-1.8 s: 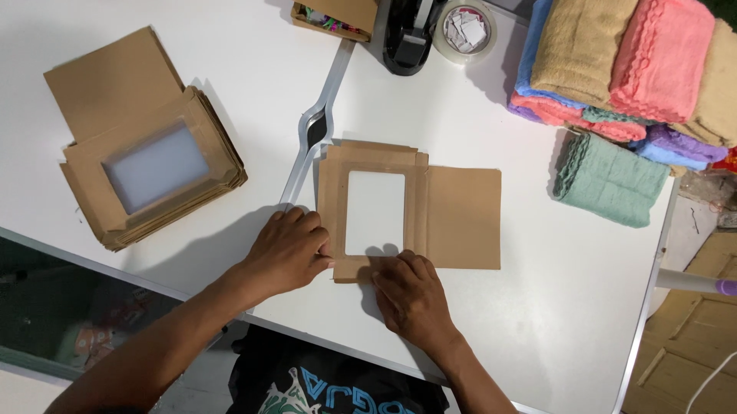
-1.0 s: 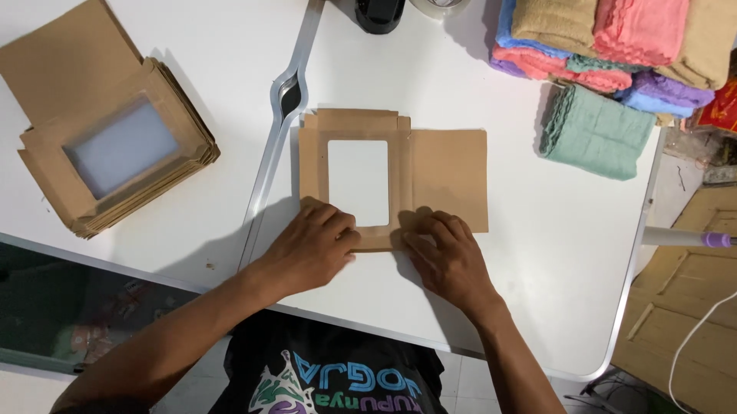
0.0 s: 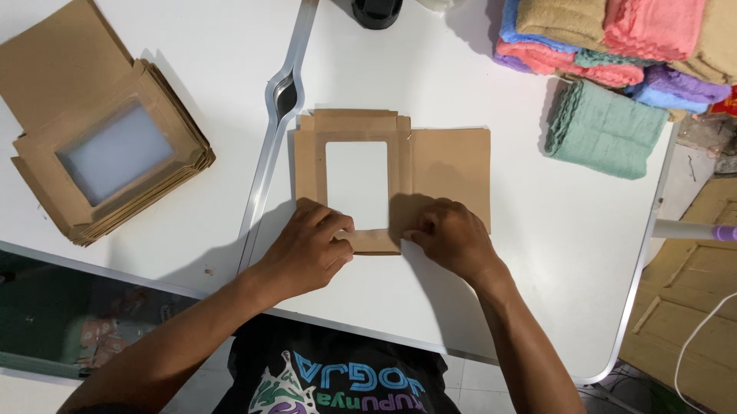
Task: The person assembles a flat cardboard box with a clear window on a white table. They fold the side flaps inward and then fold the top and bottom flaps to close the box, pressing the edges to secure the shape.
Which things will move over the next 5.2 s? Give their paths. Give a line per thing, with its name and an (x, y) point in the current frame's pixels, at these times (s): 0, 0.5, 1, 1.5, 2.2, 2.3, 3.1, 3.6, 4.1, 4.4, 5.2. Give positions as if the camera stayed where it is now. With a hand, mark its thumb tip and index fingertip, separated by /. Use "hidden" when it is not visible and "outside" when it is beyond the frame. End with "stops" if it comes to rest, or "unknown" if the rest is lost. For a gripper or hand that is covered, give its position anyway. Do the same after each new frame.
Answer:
left hand: (348, 253)/(335, 256) (349, 253)/(334, 257) (347, 253)/(333, 258) (348, 255)/(339, 250) (337, 239)/(332, 238) (335, 235)/(332, 233) (333, 220)/(330, 213) (337, 227)/(331, 217) (340, 224)/(335, 216) (358, 227)/(341, 215) (380, 224)/(347, 216)
right hand: (413, 237)/(423, 239) (407, 237)/(424, 241) (413, 239)/(425, 244) (415, 237)/(410, 230) (395, 241)/(391, 233) (395, 236)/(382, 230) (353, 253)/(356, 232) (329, 260)/(324, 236) (368, 260)/(375, 235) (365, 263)/(377, 235) (369, 263)/(395, 234)

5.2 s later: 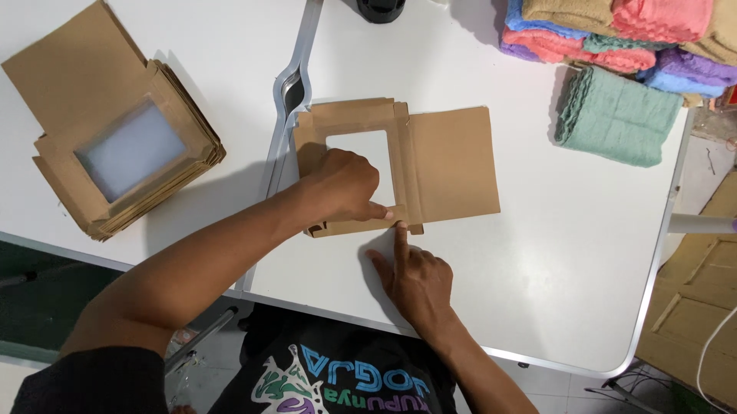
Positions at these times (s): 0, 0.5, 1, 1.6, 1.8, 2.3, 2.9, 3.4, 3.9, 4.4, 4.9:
brown cardboard box with clear window: (395, 167) (397, 166) (395, 166) (400, 168) (399, 159) (399, 154) (395, 153) (397, 152) (404, 154) stops
left hand: (386, 214)/(353, 205) (386, 216)/(354, 203) (383, 217)/(350, 203) (373, 217)/(357, 201) (362, 255)/(371, 228) (377, 245)/(366, 211) (375, 241)/(364, 209) (405, 267)/(384, 220) (390, 262)/(372, 220) (379, 241)/(363, 205) (378, 237)/(357, 209)
right hand: (374, 253)/(401, 225) (331, 269)/(338, 233) (359, 263)/(378, 230) (375, 252)/(406, 229) (389, 244)/(405, 222) (395, 205)/(413, 204) (383, 209)/(418, 197) (393, 209)/(423, 220) (406, 206)/(430, 218) (369, 202)/(387, 210) (383, 207)/(411, 218)

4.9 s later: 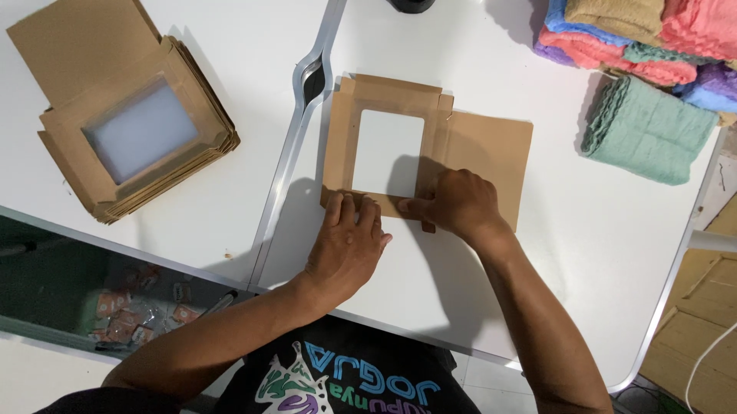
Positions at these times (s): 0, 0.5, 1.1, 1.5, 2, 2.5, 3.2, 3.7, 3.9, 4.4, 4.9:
left hand: (392, 237)/(371, 207) (373, 196)/(361, 188) (361, 180)/(361, 182) (372, 194)/(362, 189) (344, 209)/(346, 182) (356, 225)/(349, 225) (357, 216)/(356, 197) (353, 216)/(356, 193) (349, 216)/(356, 196) (357, 219)/(358, 197) (353, 218)/(361, 192)
right hand: (399, 208)/(426, 220) (428, 209)/(435, 204) (353, 203)/(390, 211) (402, 212)/(438, 209) (418, 213)/(419, 192) (408, 226)/(406, 219) (394, 219)/(412, 215) (419, 218)/(447, 205) (429, 218)/(448, 210) (373, 251)/(365, 226) (421, 239)/(425, 219)

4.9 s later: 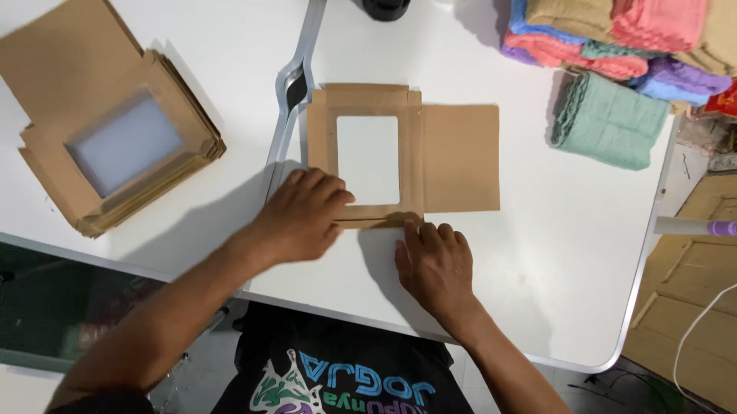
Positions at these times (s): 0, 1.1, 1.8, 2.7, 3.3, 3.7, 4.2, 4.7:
brown cardboard box with clear window: (403, 156) (404, 163) (393, 188) (385, 173) (382, 175) (379, 175) (376, 177) (373, 177)
left hand: (338, 228)/(345, 202) (346, 227)/(336, 228) (306, 161)/(308, 160) (374, 255)/(379, 223) (378, 222)/(373, 210) (371, 225)/(364, 221) (382, 253)/(382, 247) (390, 239)/(379, 242)
right hand: (404, 244)/(407, 224) (422, 221)/(426, 210) (455, 144)/(455, 136) (471, 230)/(474, 208) (443, 241)/(449, 221) (462, 239)/(469, 207) (463, 222)/(460, 213) (466, 225)/(470, 212)

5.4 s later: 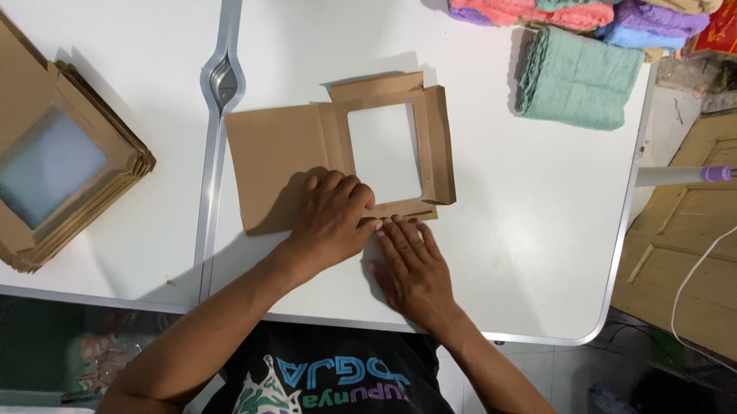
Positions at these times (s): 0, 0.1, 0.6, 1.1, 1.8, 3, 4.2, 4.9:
brown cardboard box with clear window: (346, 161) (347, 159) (344, 158) (344, 151) (366, 166) (360, 189) (367, 153) (368, 183)
left hand: (374, 227)/(367, 210) (374, 226)/(368, 210) (361, 224)/(361, 207) (361, 225)/(363, 209) (354, 121)/(363, 108) (291, 190)/(290, 195) (316, 182)/(297, 143) (309, 206)/(314, 206)
right hand: (373, 263)/(376, 230) (375, 260)/(382, 231) (412, 243)/(419, 221) (435, 205)/(437, 201) (398, 252)/(382, 245) (411, 231)/(401, 209) (387, 233)/(401, 214) (421, 224)/(406, 212)

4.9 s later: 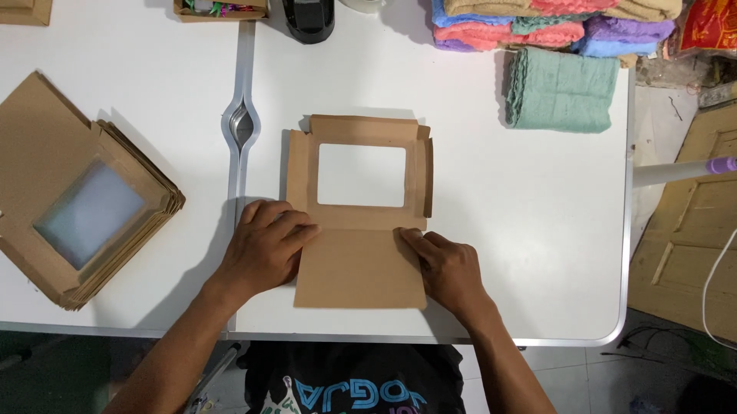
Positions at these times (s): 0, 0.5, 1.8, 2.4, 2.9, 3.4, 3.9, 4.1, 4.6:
brown cardboard box with clear window: (362, 210) (356, 175) (353, 174) (361, 185) (349, 209) (323, 211) (324, 210) (326, 210) (320, 204)
left hand: (310, 236)/(314, 235) (320, 214)/(293, 178) (307, 222)/(303, 192) (306, 217)/(291, 183) (277, 232)/(268, 230) (324, 297)/(341, 260) (330, 276)/(325, 270) stops
right hand: (414, 244)/(399, 234) (404, 233)/(414, 206) (375, 214)/(394, 183) (403, 191)/(409, 173) (364, 243)/(379, 218) (418, 209)/(435, 176) (409, 273)/(411, 275) (406, 275)/(400, 270) (394, 261)/(379, 251)

